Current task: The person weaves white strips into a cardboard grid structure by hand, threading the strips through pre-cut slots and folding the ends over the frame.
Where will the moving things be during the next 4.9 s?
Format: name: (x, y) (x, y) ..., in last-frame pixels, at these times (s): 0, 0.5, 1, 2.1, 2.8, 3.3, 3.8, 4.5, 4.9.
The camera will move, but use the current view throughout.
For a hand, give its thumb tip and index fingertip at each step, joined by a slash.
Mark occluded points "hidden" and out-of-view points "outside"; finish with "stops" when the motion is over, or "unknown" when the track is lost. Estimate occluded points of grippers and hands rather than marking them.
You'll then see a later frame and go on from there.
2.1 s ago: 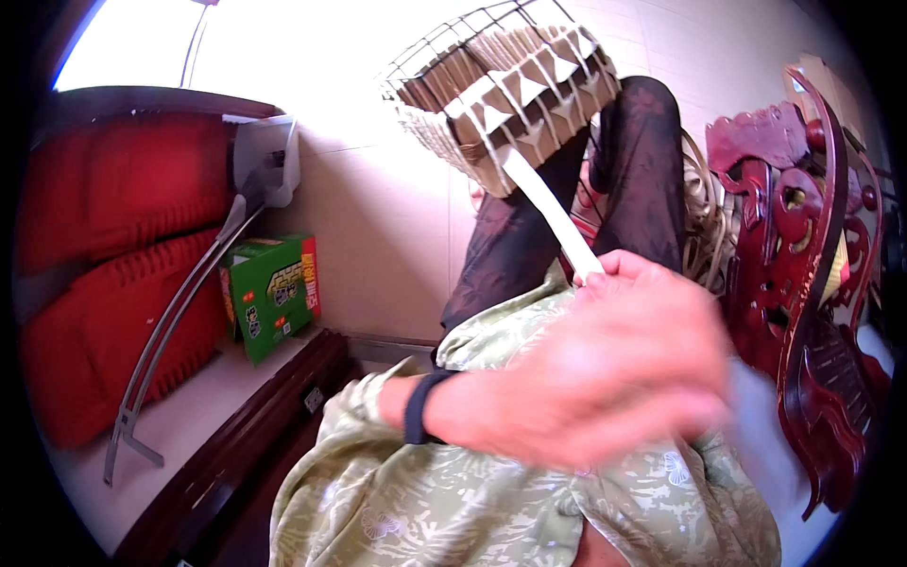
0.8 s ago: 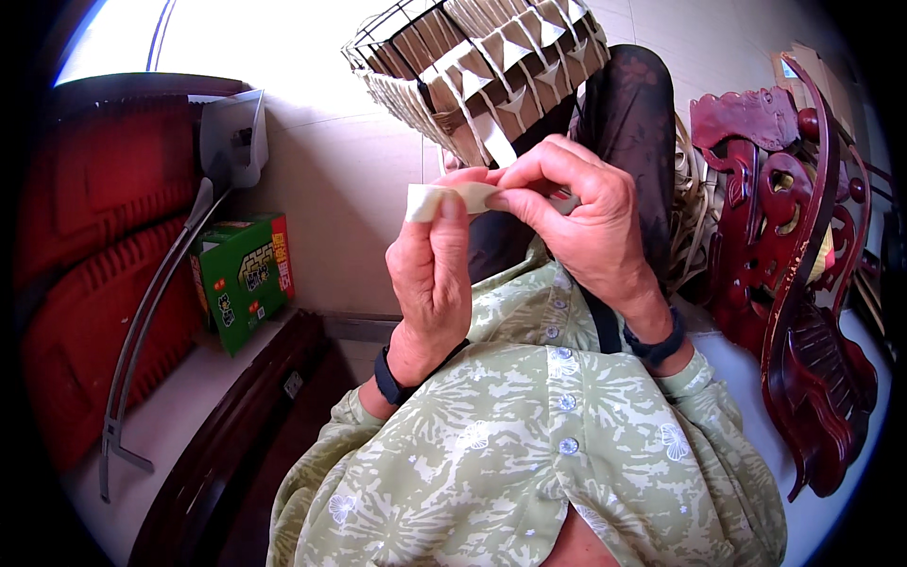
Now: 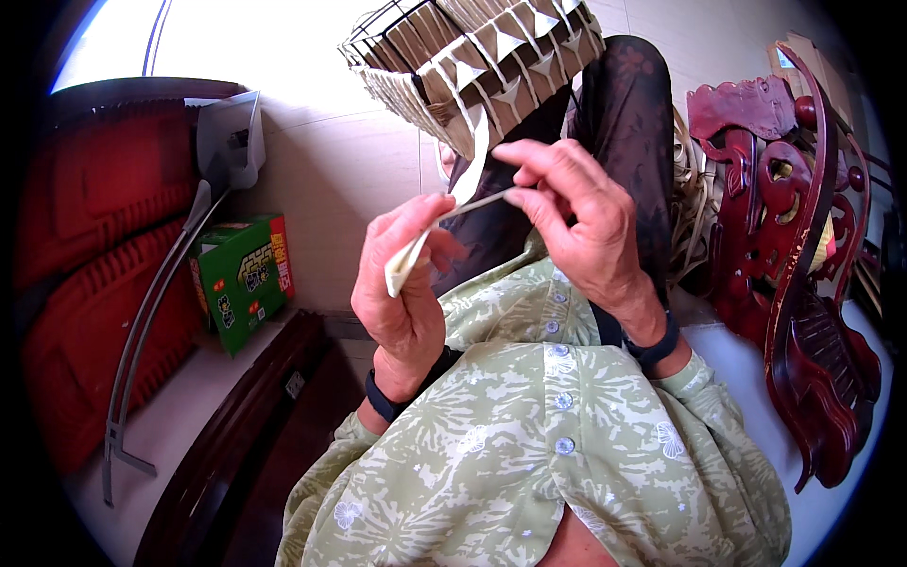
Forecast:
long white weaving strip: (432, 227) (442, 216) (464, 212) (398, 189) (466, 188) (466, 166) (470, 203) (437, 158) (452, 129)
left hand: (418, 251)/(432, 199) (454, 234)/(404, 173) (417, 207)/(478, 217) (351, 228)/(343, 213) (445, 259)/(444, 238) (391, 225)/(410, 202) (398, 234)/(425, 224) (363, 177)/(368, 161) (379, 108)/(405, 86)
right hand: (518, 191)/(509, 155) (494, 177)/(494, 166) (493, 182)/(493, 173) (500, 154)/(500, 156) (495, 129)/(472, 140) (524, 157)/(530, 165) (518, 152)/(478, 148) (495, 173)/(478, 148) (533, 133)/(523, 121)

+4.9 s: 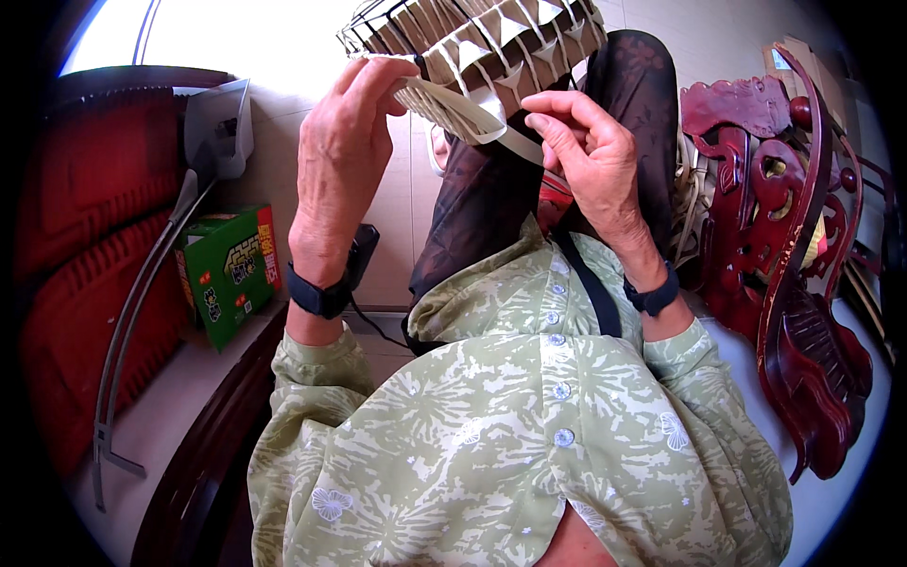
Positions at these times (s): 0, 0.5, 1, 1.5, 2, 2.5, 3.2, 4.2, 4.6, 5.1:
long white weaving strip: (453, 113) (467, 117) (475, 106) (459, 122) (527, 201) (528, 253) (513, 167) (481, 175) (484, 166) (479, 171)
left hand: (380, 90)/(407, 68) (397, 60)/(418, 48) (425, 27)/(432, 20) (421, 62)/(424, 57) (473, 215)/(474, 211) (500, 240)/(504, 233) (493, 179)/(491, 147) (490, 194)/(490, 170) (460, 156)/(472, 145) (451, 181)/(449, 147)
right hand: (536, 119)/(526, 107) (531, 122)/(521, 104) (530, 126)/(522, 111) (492, 165)/(509, 161) (620, 193)/(631, 211) (536, 293)/(563, 270) (517, 158)/(511, 156) (505, 171)/(518, 173) (500, 196)/(523, 165) (495, 196)/(505, 141)

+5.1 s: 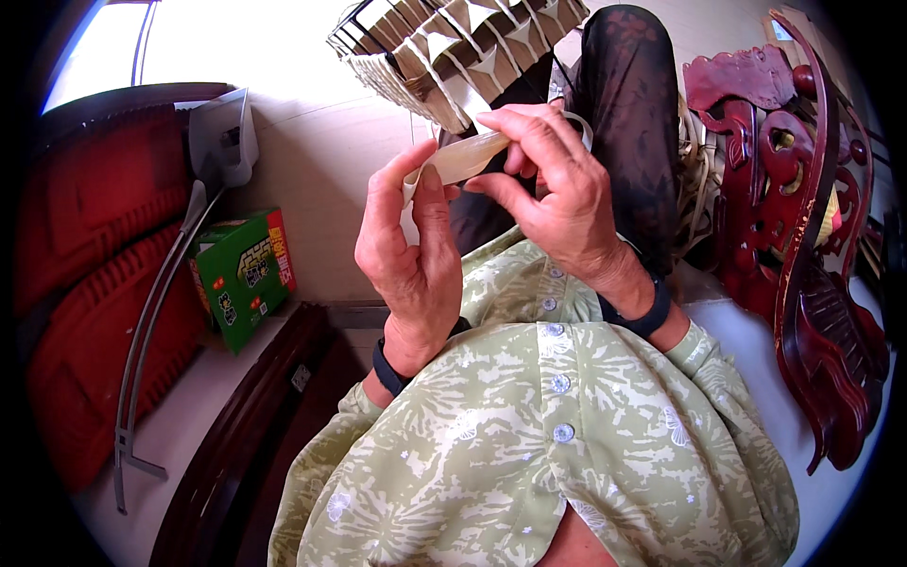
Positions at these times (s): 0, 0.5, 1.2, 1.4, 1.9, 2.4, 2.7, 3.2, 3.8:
long white weaving strip: (461, 159) (467, 171) (447, 136) (429, 110) (431, 97) (438, 118) (430, 103) (453, 126) (450, 122)
left hand: (432, 171)/(426, 138) (428, 186)/(439, 149) (433, 130)/(438, 142) (391, 102)/(394, 108) (400, 72)/(391, 80) (414, 104)/(396, 119) (434, 127)/(435, 114) (391, 111)/(395, 95) (433, 89)/(425, 85)
right hand: (482, 183)/(486, 126) (503, 173)/(497, 139) (475, 161)/(481, 140) (501, 122)/(501, 92) (491, 127)/(499, 118) (497, 107)/(507, 92) (432, 116)/(430, 96) (452, 121)/(465, 126) (459, 119)/(474, 129)

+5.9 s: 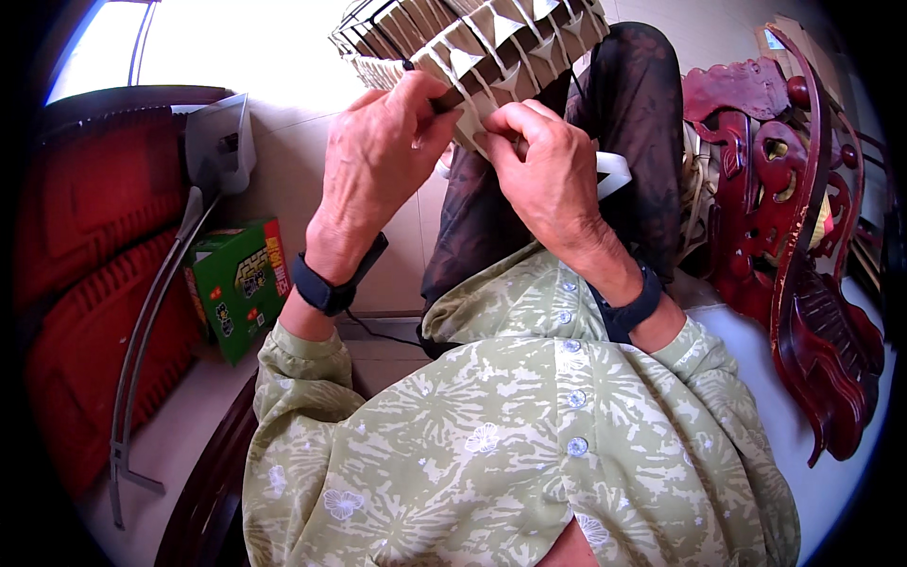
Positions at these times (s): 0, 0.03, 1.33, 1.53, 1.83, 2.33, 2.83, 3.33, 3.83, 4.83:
long white weaving strip: (471, 130) (470, 130) (461, 128) (461, 126) (457, 124) (452, 116) (450, 120) (446, 118) (470, 124) (474, 142)
left hand: (451, 116)/(439, 98) (452, 115)/(440, 98) (439, 110)/(429, 102) (434, 98)/(426, 95) (439, 80)/(429, 92) (432, 76)/(416, 75) (435, 84)/(427, 90) (410, 84)/(390, 77) (387, 60)/(378, 58) (392, 58)/(378, 66)
right hand: (491, 134)/(495, 131) (493, 132)/(495, 128) (479, 112)/(487, 110) (487, 121)/(490, 116) (487, 123)/(486, 111) (479, 114)/(481, 104) (460, 123)/(472, 103) (463, 119)/(476, 112) (506, 132)/(525, 113) (504, 140)/(515, 122)

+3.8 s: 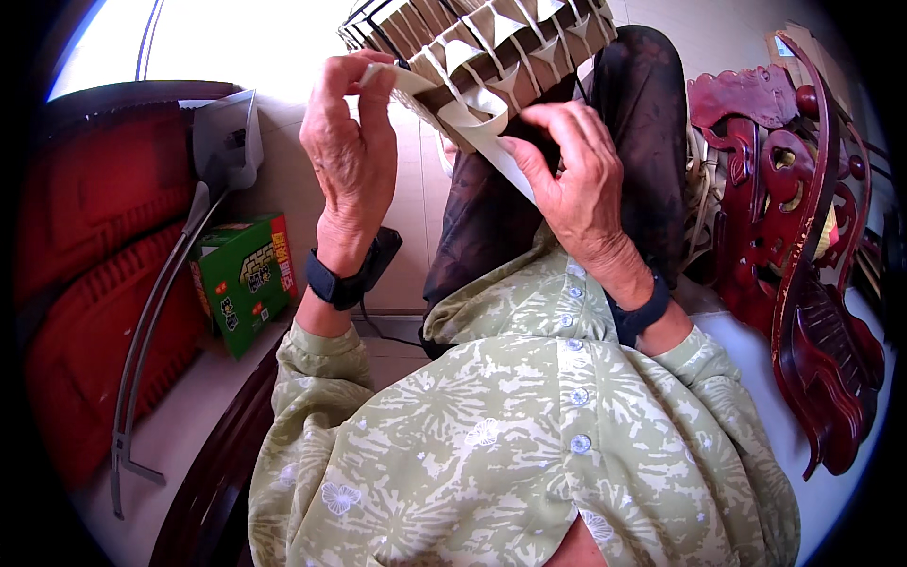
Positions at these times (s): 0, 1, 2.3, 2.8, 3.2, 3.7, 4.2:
woven basket with black wire frame: (478, 55) (478, 55) (478, 55) (478, 55) (478, 55) (484, 36) outside
long white weaving strip: (475, 130) (479, 149) (471, 129) (464, 129) (468, 147) (467, 156) (460, 13)
left hand: (392, 65)/(384, 63) (398, 63)/(384, 70) (389, 41)/(362, 59) (372, 29)/(354, 45) outside (445, 17)/(481, 19) unknown
right hand: (511, 138)/(531, 120) (509, 147)/(520, 129) (485, 162)/(505, 142) (489, 166)/(505, 171) (484, 184)/(509, 184) (491, 184)/(509, 183) (638, 181)/(664, 172)

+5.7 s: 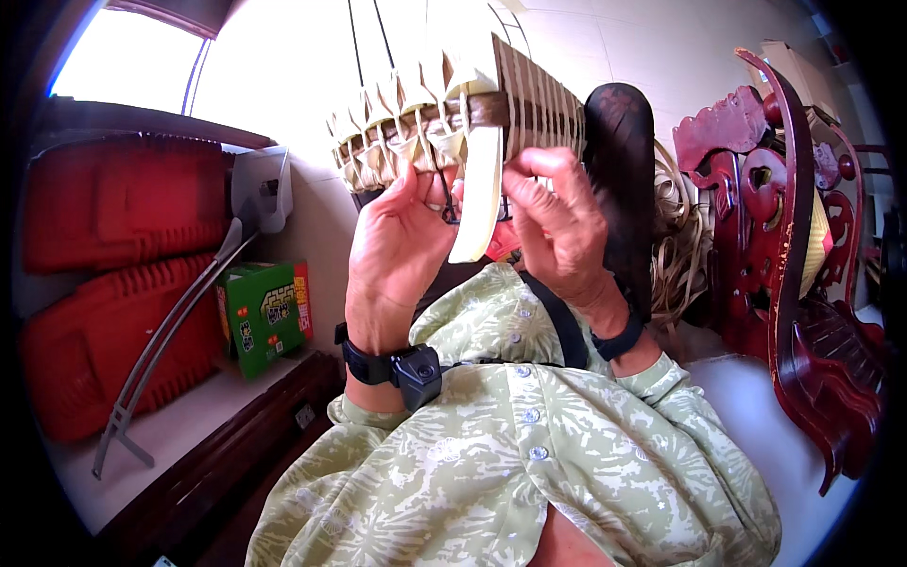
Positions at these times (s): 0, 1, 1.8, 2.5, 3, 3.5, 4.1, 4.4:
woven basket with black wire frame: (453, 135) (475, 109) (479, 113) (477, 111) (456, 121) (460, 126) (457, 124) (467, 120)
long white weaving strip: (479, 191) (510, 168) (511, 159) (486, 188) (627, 229) (488, 276) (594, 315) (516, 201)
left hand: (402, 157)/(426, 143) (466, 41)/(461, 37) (473, 37)/(479, 41) (477, 31)/(478, 45) (479, 42)/(483, 51) (488, 52)/(485, 60) (493, 48)/(487, 60) (498, 50)/(495, 56)
right hand: (518, 196)/(506, 175) (530, 174)/(513, 154) (527, 162)/(533, 146) (509, 214)/(506, 195) (712, 443)/(709, 354) (512, 196)/(539, 203) (722, 232)/(725, 234) (508, 187)/(546, 196)

